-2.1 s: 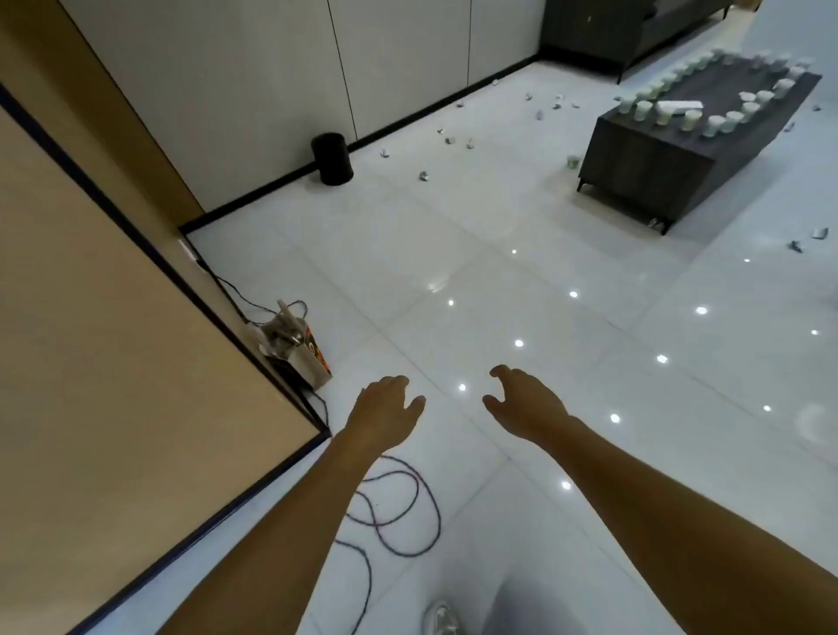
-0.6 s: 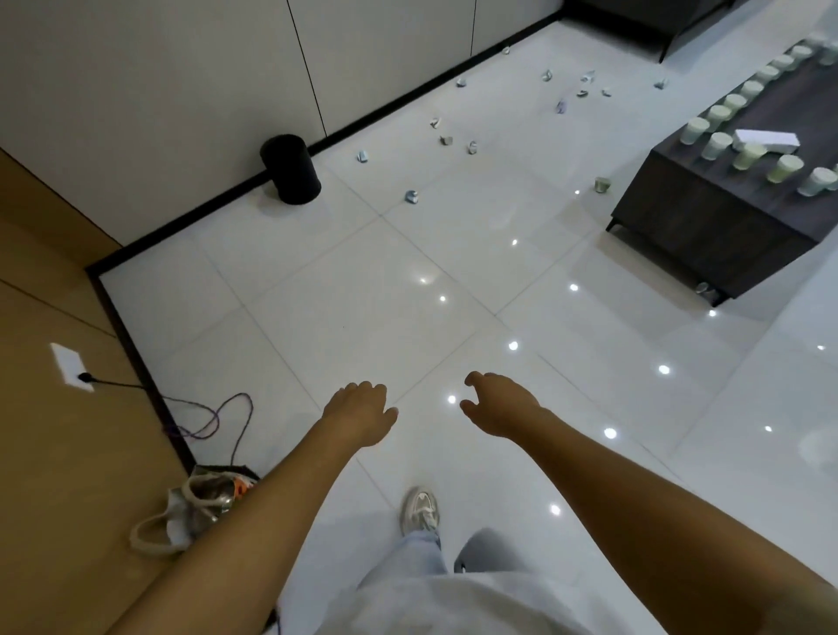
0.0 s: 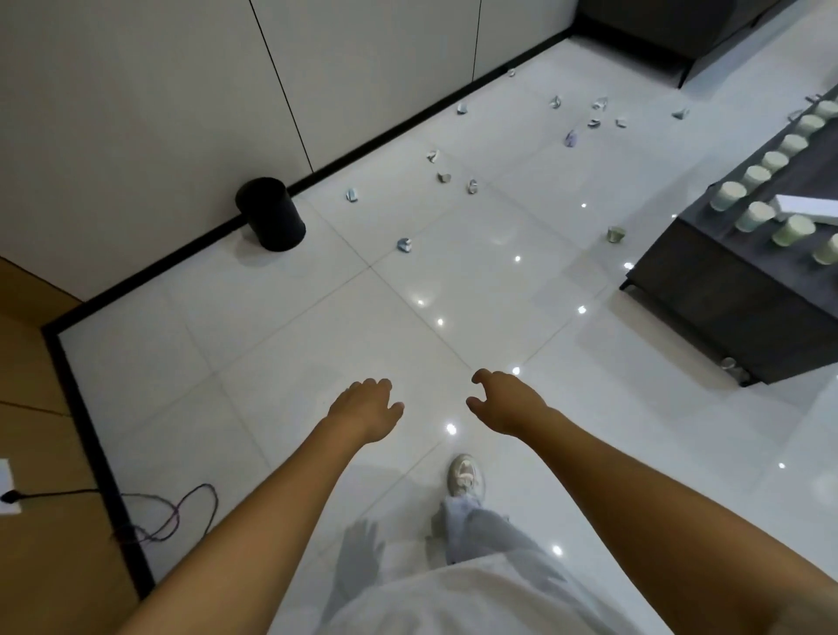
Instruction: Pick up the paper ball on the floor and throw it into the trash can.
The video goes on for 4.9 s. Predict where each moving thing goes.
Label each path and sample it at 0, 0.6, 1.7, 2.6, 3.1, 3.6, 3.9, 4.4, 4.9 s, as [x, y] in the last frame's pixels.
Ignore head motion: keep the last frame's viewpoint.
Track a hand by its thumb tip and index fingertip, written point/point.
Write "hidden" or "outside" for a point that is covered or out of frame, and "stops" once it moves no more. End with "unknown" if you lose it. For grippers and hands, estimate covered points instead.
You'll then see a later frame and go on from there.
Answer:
crumpled blue-white paper cup: [405, 245] [405, 245] [405, 245] [405, 245] [405, 245] [401, 245] [382, 229] [350, 185] [321, 167]
left hand: [401, 399]/[387, 384] [387, 227]/[376, 226] [362, 99]/[357, 107] [355, 156]/[356, 160] [364, 208]/[364, 211] [365, 218]/[365, 222] [365, 216]/[365, 219] [354, 182]/[353, 186] [327, 165]/[323, 167]
right hand: [468, 394]/[475, 374] [437, 223]/[442, 217] [400, 97]/[406, 99] [387, 169]/[397, 171] [393, 229]/[403, 227] [395, 245]/[403, 241] [375, 229]/[382, 224] [342, 186]/[349, 177] [338, 165]/[343, 155]

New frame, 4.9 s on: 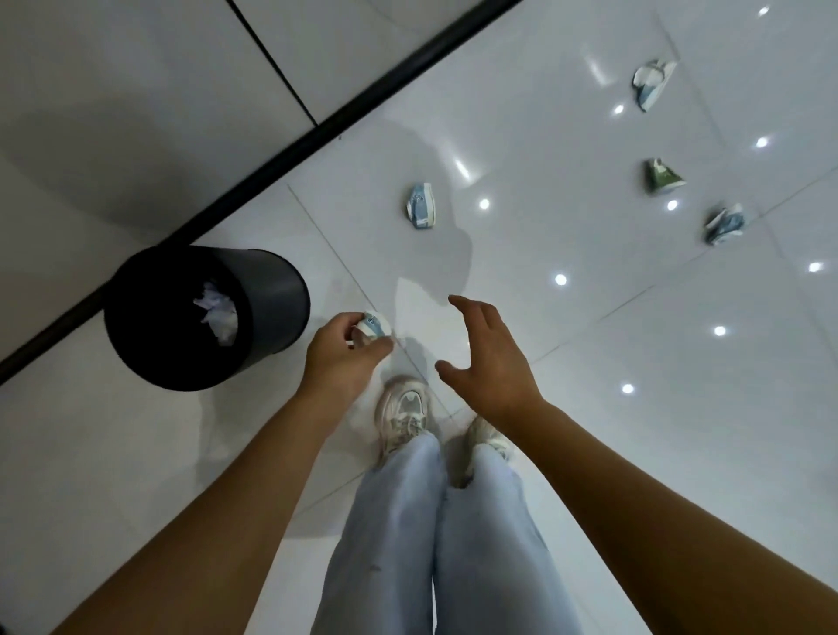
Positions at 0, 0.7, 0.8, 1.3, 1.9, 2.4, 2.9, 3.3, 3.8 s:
crumpled blue-white paper cup: [369, 329] [359, 262] [363, 258] [363, 251] [165, 343] hidden hidden hidden hidden
flattened blue-white paper cup: [420, 206] [420, 206] [418, 207] [423, 225] [295, 289] [217, 344] hidden hidden hidden
left hand: [390, 335]/[372, 315] [373, 266]/[362, 253] [377, 263]/[365, 249] [376, 253]/[364, 239] [181, 341]/[156, 327] [111, 361]/[113, 351] outside/[3, 416] [146, 399]/[154, 361] [595, 287]/[570, 257]
right hand: [434, 359]/[451, 291] [420, 242]/[417, 199] [418, 238]/[409, 195] [421, 246]/[406, 216] [278, 336]/[248, 264] [194, 391]/[157, 320] [128, 387]/[89, 318] [271, 369]/[259, 290] [674, 326]/[674, 252]

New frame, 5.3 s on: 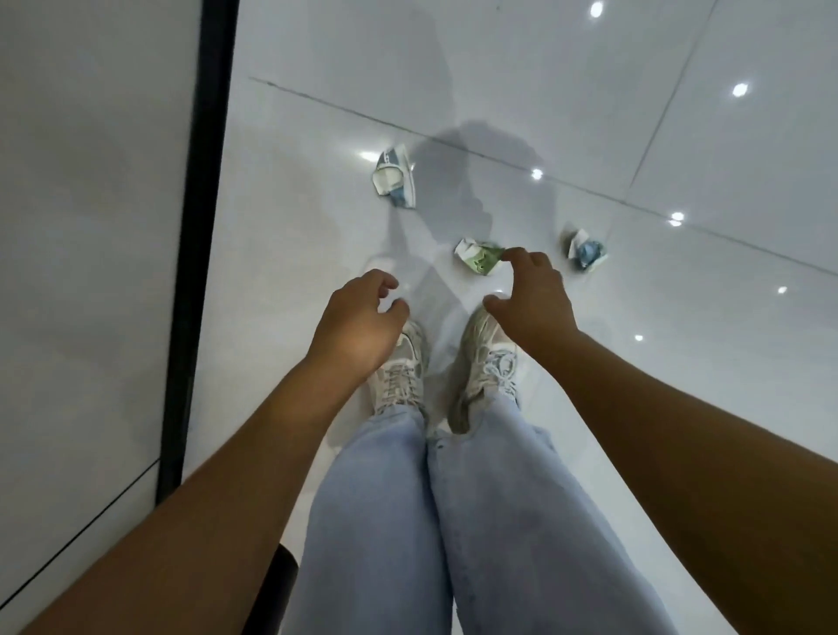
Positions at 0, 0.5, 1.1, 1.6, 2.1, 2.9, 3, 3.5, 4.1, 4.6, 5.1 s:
crumpled green-white paper cup: [478, 255] [472, 255] [472, 274] [518, 231] [492, 267] [478, 333] [453, 396] outside outside outside hidden
crumpled blue-white paper cup: [585, 250] [585, 250] [585, 250] [585, 250] [577, 252] [576, 344] [577, 389] outside outside outside outside
left hand: [402, 295]/[397, 281] [425, 266]/[422, 259] [477, 255]/[466, 225] [512, 226]/[511, 201] [488, 261]/[490, 239] [456, 340]/[441, 260] [421, 415]/[409, 315] outside outside outside outside
right hand: [490, 295]/[503, 253] [481, 273]/[482, 239] [463, 297]/[477, 242] [561, 276]/[586, 224] [571, 272]/[580, 237] [590, 376]/[565, 308] [596, 431]/[567, 344] outside outside outside outside

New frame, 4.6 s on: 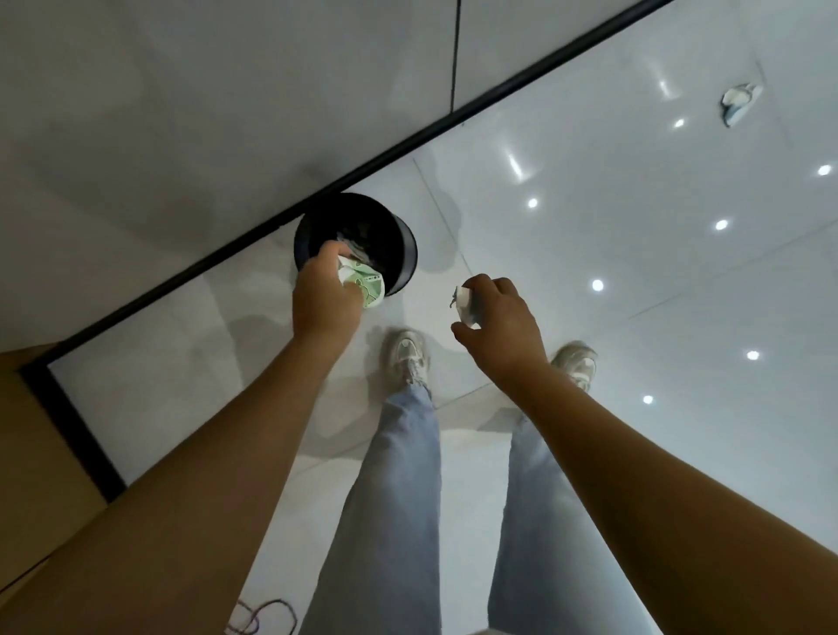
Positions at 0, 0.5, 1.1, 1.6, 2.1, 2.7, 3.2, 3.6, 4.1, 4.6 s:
crumpled blue-white paper cup: [465, 305] [385, 274] hidden hidden hidden hidden hidden hidden hidden hidden
crushed white-blue paper cup: [738, 103] [738, 103] [738, 103] [738, 103] [738, 103] [738, 103] [738, 103] [736, 99] [808, 62] outside
left hand: [344, 285]/[349, 253] [319, 263]/[311, 240] [312, 271]/[314, 253] [561, 232]/[555, 215] outside outside [808, 9]/[794, 8] [738, 69]/[730, 65] outside/[824, 23] outside
right hand: [456, 323]/[463, 293] [374, 290]/[380, 254] [372, 284]/[377, 232] [618, 276]/[630, 229] outside outside [817, 80]/[824, 63] [728, 116]/[746, 84] [799, 76]/[824, 41] outside

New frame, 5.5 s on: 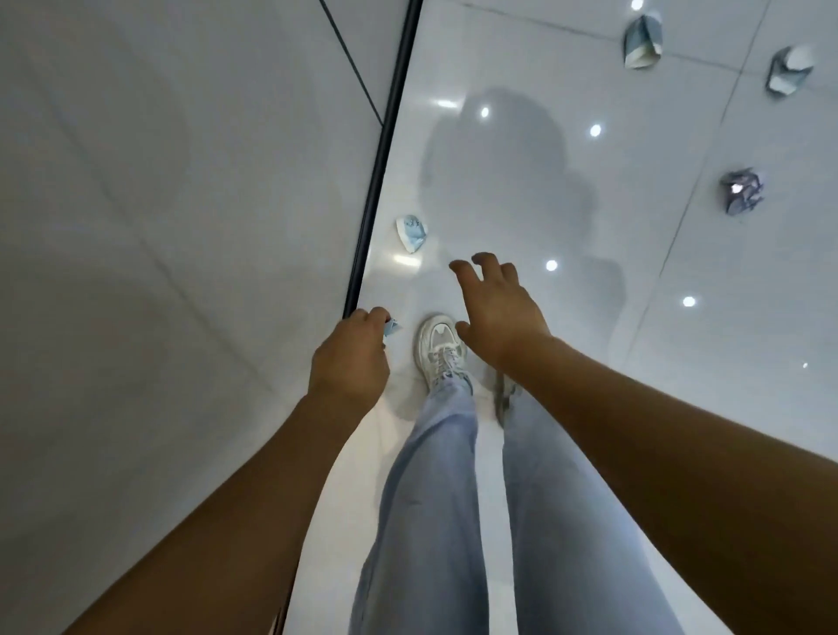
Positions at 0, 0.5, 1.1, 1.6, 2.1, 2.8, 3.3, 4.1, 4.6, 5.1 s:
crushed white-blue paper cup: [389, 327] [398, 287] [399, 274] [403, 286] [417, 415] outside outside outside outside outside
crushed light blue paper cup: [411, 233] [411, 233] [414, 249] [435, 277] [481, 337] outside outside outside outside hidden
left hand: [377, 342]/[384, 315] [392, 295]/[394, 281] [395, 281]/[393, 265] [397, 293]/[397, 280] [429, 374]/[429, 343] outside outside outside outside outside
right hand: [469, 319]/[459, 262] [439, 270]/[429, 234] [429, 257]/[414, 223] [444, 288]/[425, 252] [491, 363]/[467, 313] outside outside outside outside outside

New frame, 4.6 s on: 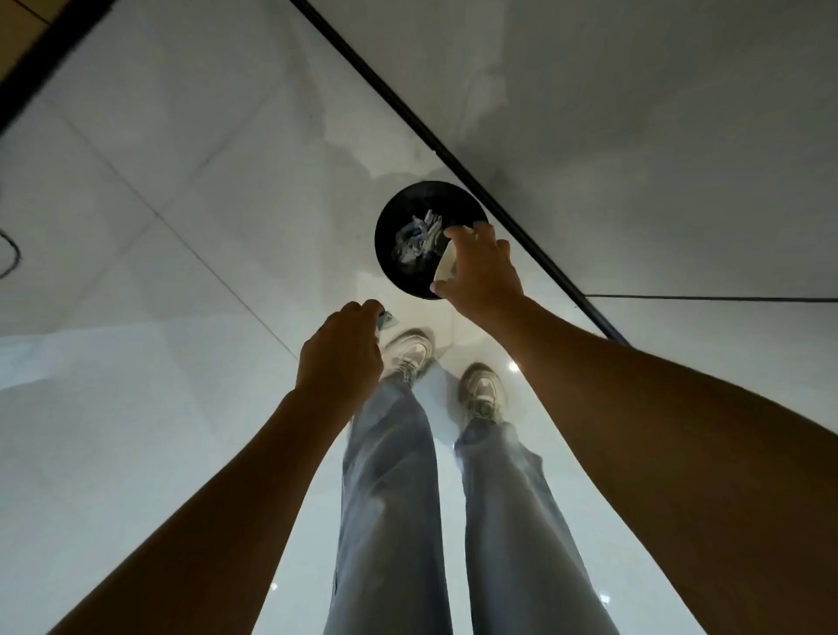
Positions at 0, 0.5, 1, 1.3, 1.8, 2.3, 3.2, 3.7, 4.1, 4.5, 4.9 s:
crushed white-blue paper cup: [385, 321] [424, 230] hidden hidden hidden hidden hidden hidden hidden hidden hidden
left hand: [372, 328]/[376, 305] [409, 239]/[418, 212] [452, 262]/[462, 246] [525, 347]/[542, 323] [576, 582]/[580, 558] outside outside outside outside outside outside
right hand: [434, 282]/[450, 223] [447, 294]/[463, 256] [488, 322]/[512, 284] [526, 394]/[562, 358] [570, 628]/[610, 611] outside outside outside outside outside outside

